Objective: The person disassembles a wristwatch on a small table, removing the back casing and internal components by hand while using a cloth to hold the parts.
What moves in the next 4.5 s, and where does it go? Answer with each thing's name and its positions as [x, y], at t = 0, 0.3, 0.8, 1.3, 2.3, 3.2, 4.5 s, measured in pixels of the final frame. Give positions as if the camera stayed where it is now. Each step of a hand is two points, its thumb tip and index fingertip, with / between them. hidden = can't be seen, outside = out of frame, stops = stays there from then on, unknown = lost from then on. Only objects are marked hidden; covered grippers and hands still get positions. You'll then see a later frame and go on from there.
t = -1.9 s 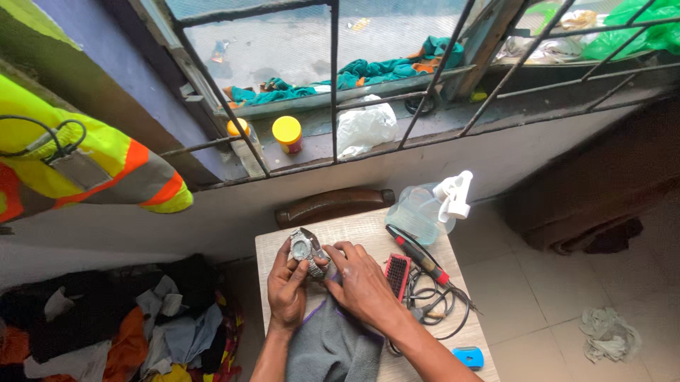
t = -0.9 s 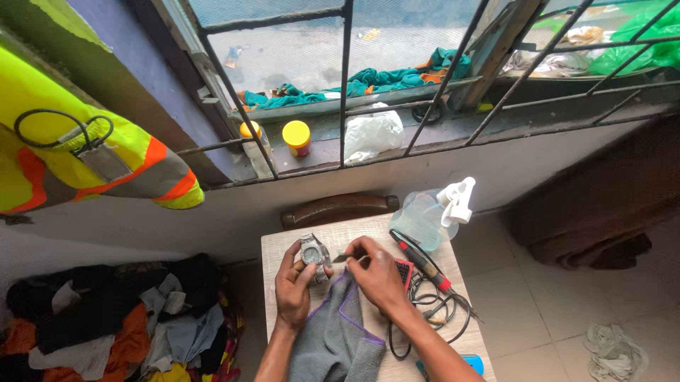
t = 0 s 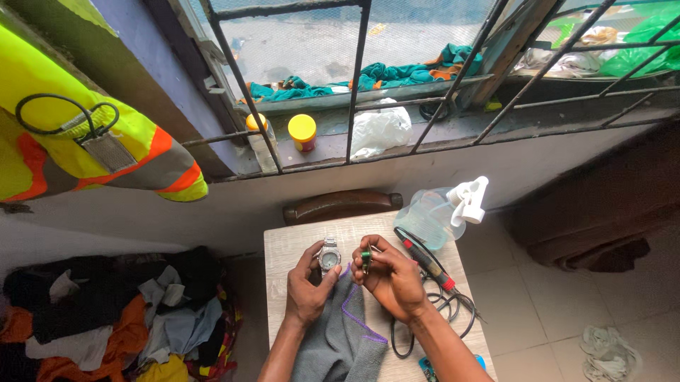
small green and black tool: [365, 257] [365, 255] [362, 254] [351, 257] [352, 257] [363, 250] [354, 259]
left hand: [338, 270]/[325, 242] [339, 270]/[328, 243] [345, 271]/[337, 245] [344, 272]/[339, 244] [345, 274]/[340, 243] [335, 267]/[325, 242] [334, 266]/[325, 242]
right hand: [375, 252]/[365, 246] [376, 250]/[363, 244] [352, 256]/[355, 242] [346, 262]/[347, 247] [348, 263]/[346, 248] [357, 254]/[360, 242] [348, 262]/[347, 250]

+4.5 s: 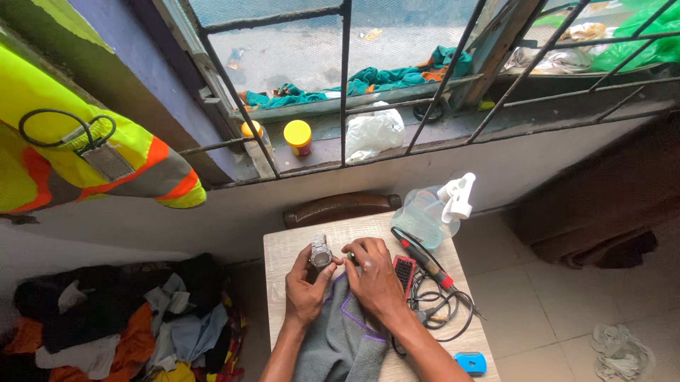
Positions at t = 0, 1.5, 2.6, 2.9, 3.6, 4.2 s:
silver metal wristwatch: [321, 257] [336, 242] [332, 254] [330, 259] stops
left hand: [333, 266]/[324, 242] [347, 277]/[339, 243] [314, 262]/[320, 252] [308, 257]/[319, 257] [313, 257]/[309, 240] [312, 255]/[314, 248]
right hand: [346, 261]/[345, 250] [345, 268]/[347, 244] [347, 273]/[345, 257] [349, 276]/[345, 264] [352, 281]/[349, 274] [354, 288]/[349, 279]

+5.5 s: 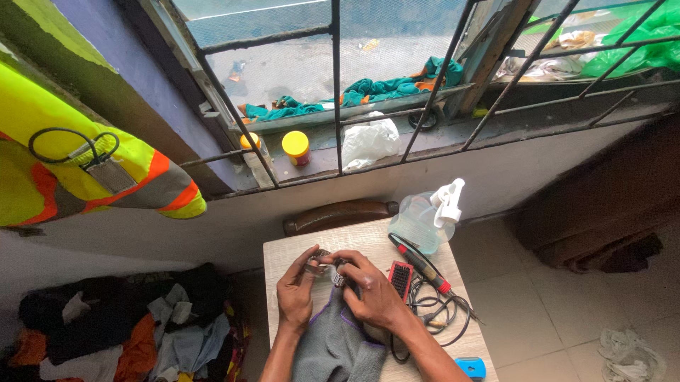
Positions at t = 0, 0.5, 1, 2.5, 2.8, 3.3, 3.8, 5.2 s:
left hand: [315, 266]/[317, 250] [316, 265]/[319, 249] [321, 268]/[313, 244] [319, 270]/[325, 252] [316, 269]/[330, 259] [321, 270]/[325, 257] [338, 281]/[333, 255] [346, 285]/[333, 246]
right hand: [349, 292]/[339, 277] [342, 291]/[337, 278] [345, 295]/[339, 283] [341, 292]/[334, 271] [337, 284]/[334, 265] [337, 283]/[334, 263] [340, 275]/[340, 258] [349, 269]/[342, 258]

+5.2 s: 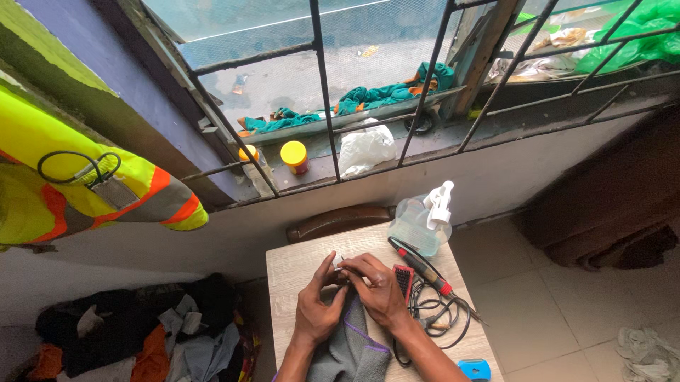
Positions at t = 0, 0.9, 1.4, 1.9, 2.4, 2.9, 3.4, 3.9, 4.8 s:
left hand: [346, 289]/[332, 252] [330, 282]/[320, 252] [333, 289]/[332, 263] [334, 280]/[321, 249] [340, 296]/[330, 252] [328, 283]/[323, 254] [328, 277]/[331, 274] [325, 276]/[331, 279] [324, 278]/[329, 281]
right hand: [348, 274]/[341, 263] [342, 280]/[340, 264] [347, 282]/[334, 256] [347, 277]/[342, 252] [339, 285]/[340, 259] [345, 279]/[343, 263] [350, 275]/[350, 261] [347, 277]/[348, 261] [345, 280]/[346, 263]

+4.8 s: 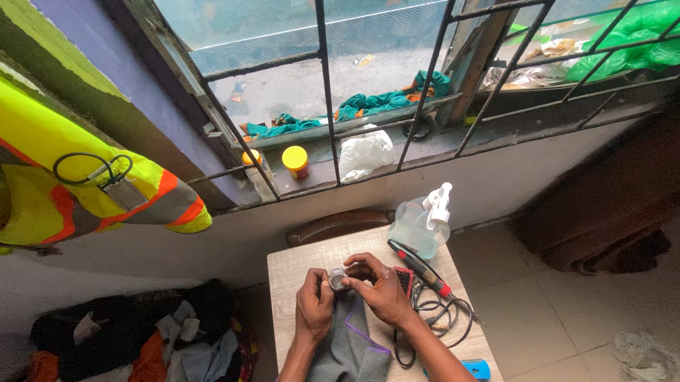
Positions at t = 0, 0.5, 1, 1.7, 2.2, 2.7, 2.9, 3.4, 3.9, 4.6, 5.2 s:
left hand: [325, 281]/[330, 284] [336, 282]/[332, 275] [343, 292]/[331, 260] [341, 289]/[337, 262] [341, 289]/[338, 263] [338, 289]/[336, 268] [339, 290]/[336, 264] [336, 289]/[335, 269] [331, 284]/[334, 269] [327, 282]/[335, 271] [332, 286]/[337, 272]
right hand: [346, 282]/[347, 265] [353, 276]/[353, 261] [352, 278]/[346, 267] [348, 292]/[343, 263] [349, 292]/[342, 264] [349, 290]/[342, 264] [349, 290]/[341, 264] [347, 294]/[339, 268] stops

